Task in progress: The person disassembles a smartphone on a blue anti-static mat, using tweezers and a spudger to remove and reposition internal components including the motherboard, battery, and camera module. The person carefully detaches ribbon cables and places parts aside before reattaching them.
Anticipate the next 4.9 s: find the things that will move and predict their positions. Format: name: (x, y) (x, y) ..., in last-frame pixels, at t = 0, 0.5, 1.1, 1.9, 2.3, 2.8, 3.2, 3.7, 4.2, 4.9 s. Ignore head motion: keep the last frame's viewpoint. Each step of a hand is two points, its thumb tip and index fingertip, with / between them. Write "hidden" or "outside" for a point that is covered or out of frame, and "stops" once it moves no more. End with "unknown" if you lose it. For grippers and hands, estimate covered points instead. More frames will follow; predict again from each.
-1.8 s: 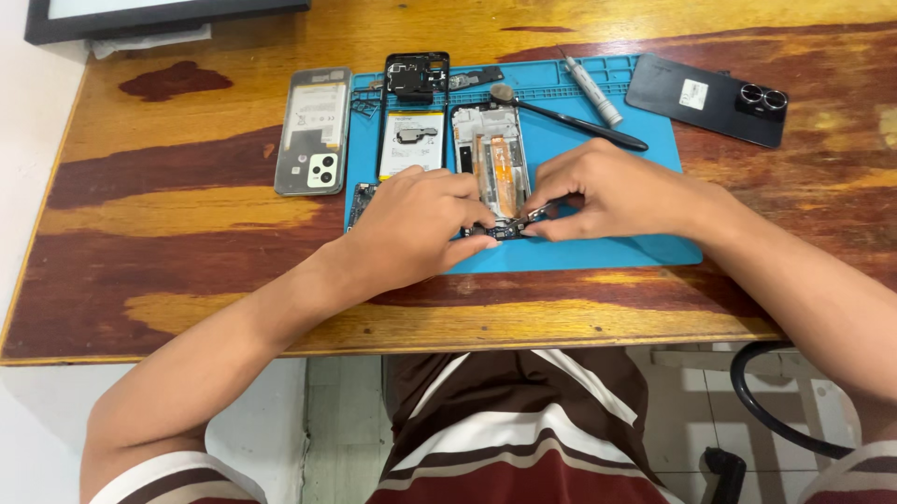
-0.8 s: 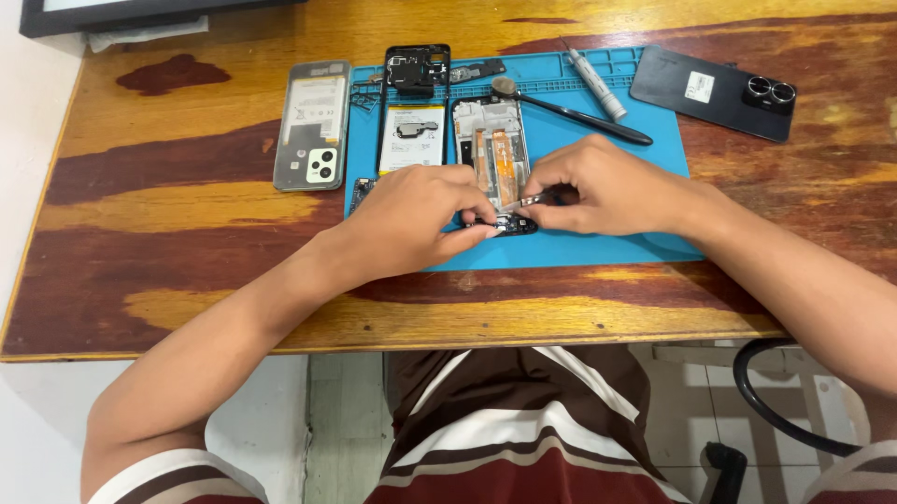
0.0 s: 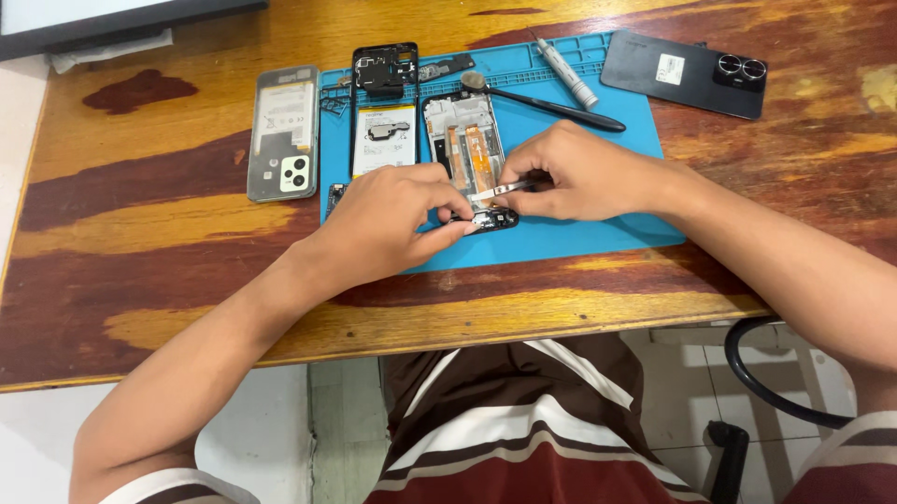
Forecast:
metal spudger: (510, 188) (509, 189) (510, 188) (507, 188) (517, 190) (515, 186) (531, 166) (575, 89) (572, 94) (589, 155)
black cleaning brush: (542, 105) (542, 105) (542, 105) (542, 105) (542, 105) (542, 105) (542, 105) (533, 98) (545, 104) (558, 185)
left hand: (471, 229)/(464, 219) (470, 233)/(463, 222) (478, 245)/(466, 216) (471, 234)/(463, 224) (485, 256)/(490, 208) (487, 242)/(493, 222) (484, 239)/(486, 219) (476, 239)/(483, 220) (479, 237)/(485, 222) (476, 243)/(470, 221)
right hand: (505, 205)/(511, 202) (501, 208)/(513, 205) (502, 207)/(513, 205) (502, 208)/(510, 205) (514, 206)/(516, 204) (506, 204)/(514, 203) (523, 188)/(529, 186) (558, 111)/(568, 90) (578, 109)/(587, 119) (566, 179)/(590, 185)

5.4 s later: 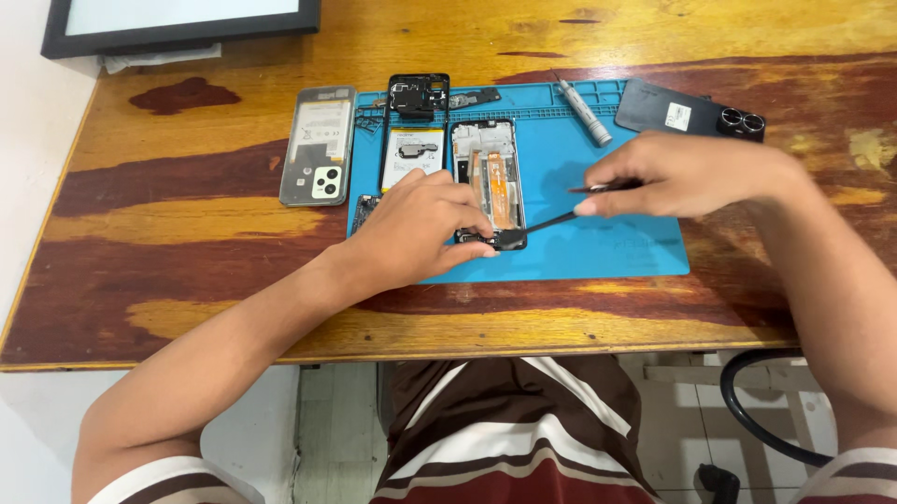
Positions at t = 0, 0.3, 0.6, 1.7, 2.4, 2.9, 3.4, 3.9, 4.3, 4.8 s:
metal spudger: (605, 186) (635, 178) (628, 174) (574, 180) (569, 183) (578, 204) (570, 167) (579, 159) (591, 141) (582, 150)
black cleaning brush: (569, 216) (604, 211) (594, 205) (535, 190) (530, 194) (525, 222) (531, 164) (526, 162) (538, 150) (530, 159)
small charging port circuit board: (495, 239) (499, 241) (500, 242) (512, 213) (513, 216) (513, 204) (512, 191) (475, 143) (464, 139) (464, 146)
left hand: (488, 260)/(485, 239) (487, 259)/(486, 239) (484, 257)/(484, 240) (497, 228)/(497, 221) (501, 234)/(496, 232) (499, 239)/(506, 233) (488, 195)/(502, 184) (447, 143)/(463, 144) stops
right hand: (583, 215)/(600, 216) (611, 214)/(655, 210) (599, 206)/(638, 208) (548, 220)/(536, 211) (543, 224)/(536, 217) (537, 235)/(520, 210) (529, 202)/(534, 202) (540, 171)/(580, 188) (557, 160)/(583, 162) (547, 170)/(589, 172)

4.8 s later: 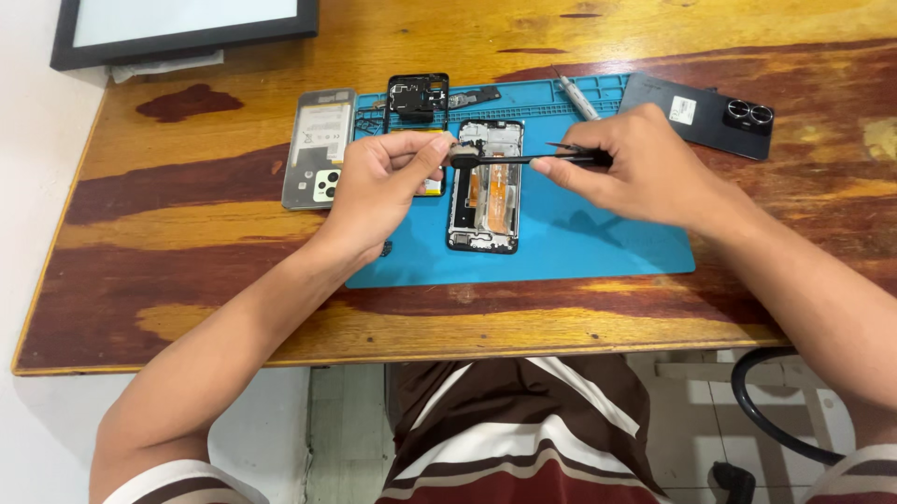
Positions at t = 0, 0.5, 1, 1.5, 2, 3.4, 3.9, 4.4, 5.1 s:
metal spudger: (580, 150) (590, 140) (631, 110) (607, 178) (628, 173) (616, 186) (590, 197) (591, 151) (595, 175)
black cleaning brush: (527, 160) (535, 153) (572, 129) (561, 211) (583, 207) (573, 215) (549, 221) (560, 159) (556, 175)
small charging port circuit board: (461, 148) (460, 147) (446, 132) (473, 204) (471, 209) (469, 206) (469, 207) (485, 200) (512, 226)
left hand: (445, 146)/(456, 142) (445, 148)/(457, 145) (424, 134)/(437, 134) (468, 193)/(469, 186) (467, 197)/(466, 191) (465, 194)/(462, 192) (465, 194)/(462, 190) (474, 194)/(475, 188) (490, 231)/(500, 221)
right hand: (544, 170)/(588, 171) (550, 161)/(587, 172) (591, 136)/(627, 137) (574, 215)/(612, 201) (603, 212)/(653, 216) (586, 221)/(636, 224) (566, 226)/(603, 237) (582, 164)/(589, 159) (568, 181)/(575, 147)

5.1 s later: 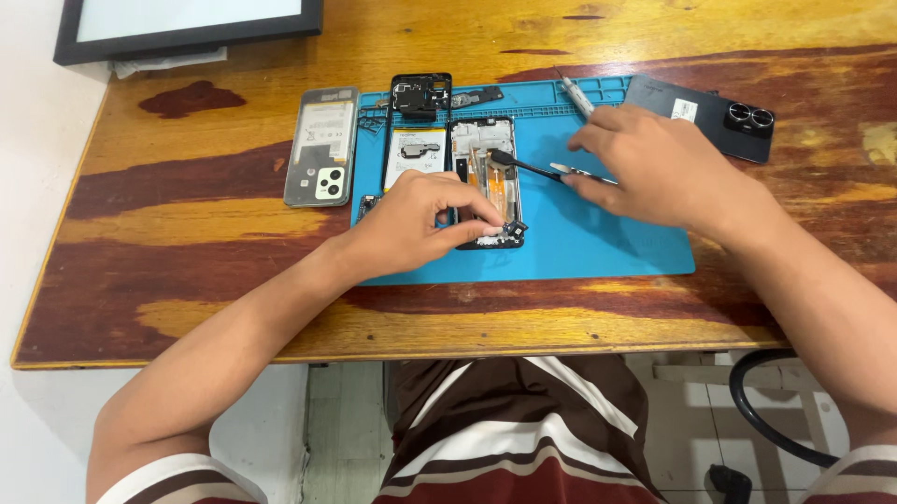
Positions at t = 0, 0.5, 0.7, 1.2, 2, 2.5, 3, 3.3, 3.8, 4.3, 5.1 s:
metal spudger: (594, 176) (619, 190) stops
small charging port circuit board: (512, 227) (506, 222) (502, 225) (495, 239) stops
left hand: (489, 231)/(499, 221) (492, 226)/(495, 218) (484, 241)/(493, 213) (474, 257)/(488, 224) (475, 262)/(476, 235) (474, 264)/(479, 235) (478, 265)/(477, 238) stops
right hand: (568, 182)/(575, 147) (514, 246)/(514, 214) (527, 244)/(512, 217) (520, 258)/(508, 230) (516, 260)/(515, 242) (514, 259)/(516, 244) (515, 261)/(513, 245) (513, 261)/(507, 235) stops

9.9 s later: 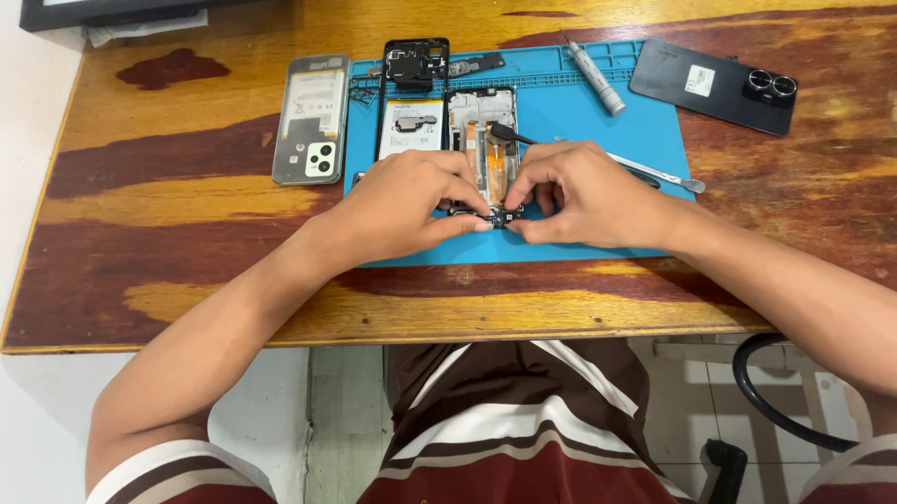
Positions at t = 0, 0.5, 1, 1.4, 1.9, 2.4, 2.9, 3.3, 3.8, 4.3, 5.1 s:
left hand: (477, 230)/(484, 216) (479, 227)/(482, 214) (479, 232)/(484, 220) (481, 242)/(477, 224) (486, 244)/(499, 230) stops
right hand: (515, 233)/(512, 213) (514, 227)/(511, 208) (520, 217)/(505, 208) (526, 220)/(509, 209) (522, 219)/(510, 208) (522, 215)/(509, 208) (510, 208)/(504, 195) stops

